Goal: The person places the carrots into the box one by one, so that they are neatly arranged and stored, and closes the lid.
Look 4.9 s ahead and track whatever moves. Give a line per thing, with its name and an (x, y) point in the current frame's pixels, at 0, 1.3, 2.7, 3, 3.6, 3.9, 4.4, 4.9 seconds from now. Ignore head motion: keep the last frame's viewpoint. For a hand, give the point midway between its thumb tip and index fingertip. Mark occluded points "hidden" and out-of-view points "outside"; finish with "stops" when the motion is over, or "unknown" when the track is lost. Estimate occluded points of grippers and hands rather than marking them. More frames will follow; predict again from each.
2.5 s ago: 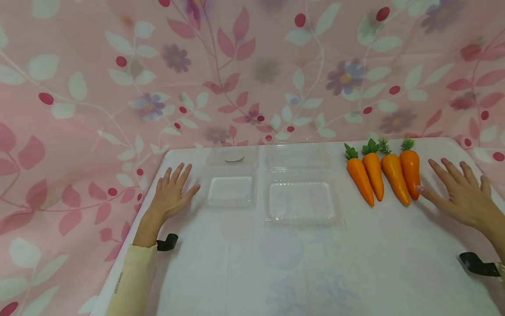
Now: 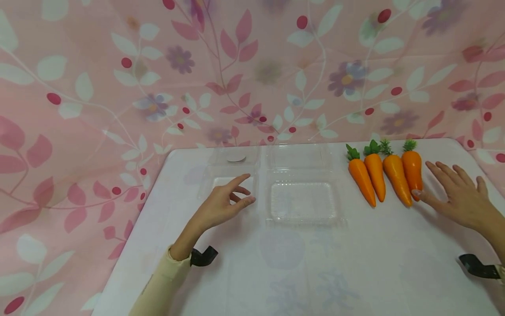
left hand: (252, 188) (267, 195) stops

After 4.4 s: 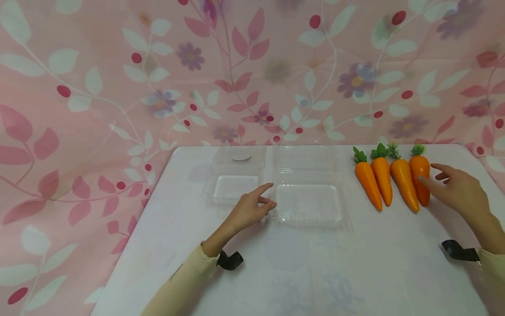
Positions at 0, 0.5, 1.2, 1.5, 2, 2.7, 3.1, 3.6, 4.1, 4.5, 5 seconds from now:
orange toy carrot: (421, 176) (421, 177) (421, 177) (423, 176) (432, 175) (424, 164) (405, 164) (381, 166) (357, 169) (338, 175) (319, 183)
right hand: (429, 175) (430, 179) (430, 187) (435, 186) (446, 185) (438, 177) (417, 177) (394, 178) (369, 180) (350, 185) (328, 191)

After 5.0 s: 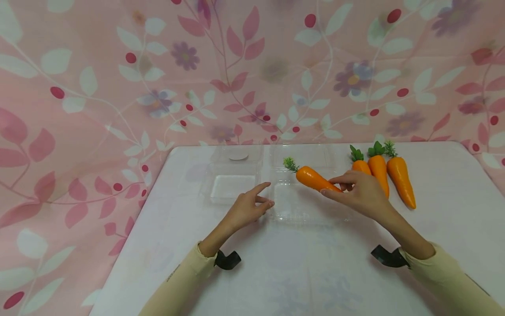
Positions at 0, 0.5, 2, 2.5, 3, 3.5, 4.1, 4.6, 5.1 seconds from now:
orange toy carrot: (316, 182) (303, 192) (301, 209) (307, 206) stops
right hand: (325, 190) (311, 200) (306, 214) (309, 205) (319, 196) (333, 185) (351, 177) (367, 176) (376, 172)

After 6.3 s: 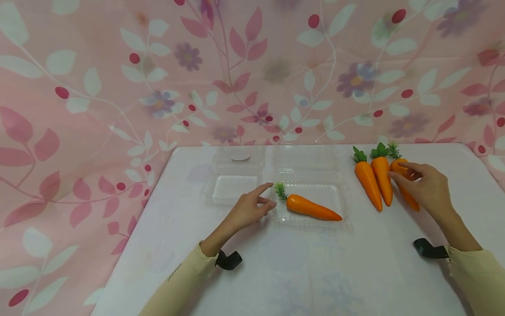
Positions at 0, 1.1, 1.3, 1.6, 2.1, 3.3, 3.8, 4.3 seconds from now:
yellow-orange toy carrot: (403, 179) (403, 181) (403, 181) (403, 182) (409, 181) (387, 175) (371, 176) (356, 177)
right hand: (396, 171) (408, 181) (408, 182) (409, 183) (415, 181) (389, 173) (371, 176) (355, 176)

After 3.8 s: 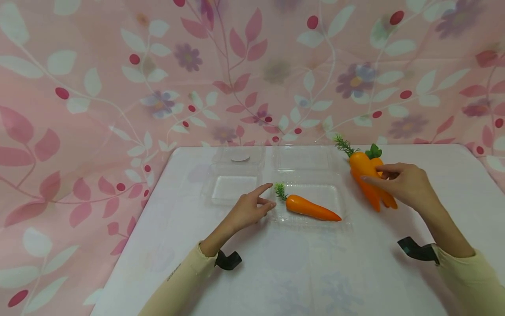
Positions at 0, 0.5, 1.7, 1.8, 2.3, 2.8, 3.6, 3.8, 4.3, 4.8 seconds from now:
yellow-orange toy carrot: (370, 176) (356, 177) (325, 182) (323, 184) (317, 189) (313, 193) (311, 197) stops
right hand: (371, 176) (354, 176) (322, 183) (320, 185) (312, 192) (310, 196) (308, 200) (308, 200) (318, 185) (333, 163)

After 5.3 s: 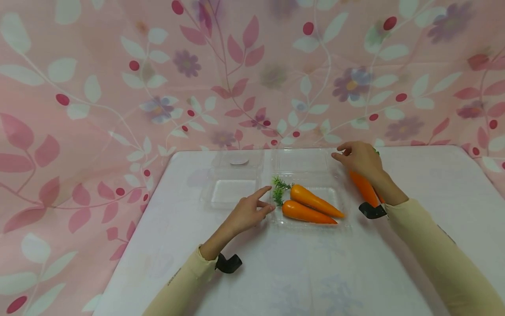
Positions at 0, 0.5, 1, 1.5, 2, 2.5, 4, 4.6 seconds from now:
left hand: (272, 198) (272, 198) (272, 198) (272, 198) (272, 198) (272, 198) (262, 203) (268, 216)
right hand: (335, 153) (333, 154) (335, 158) (336, 153) (340, 150) (345, 160) (349, 193) (350, 199)

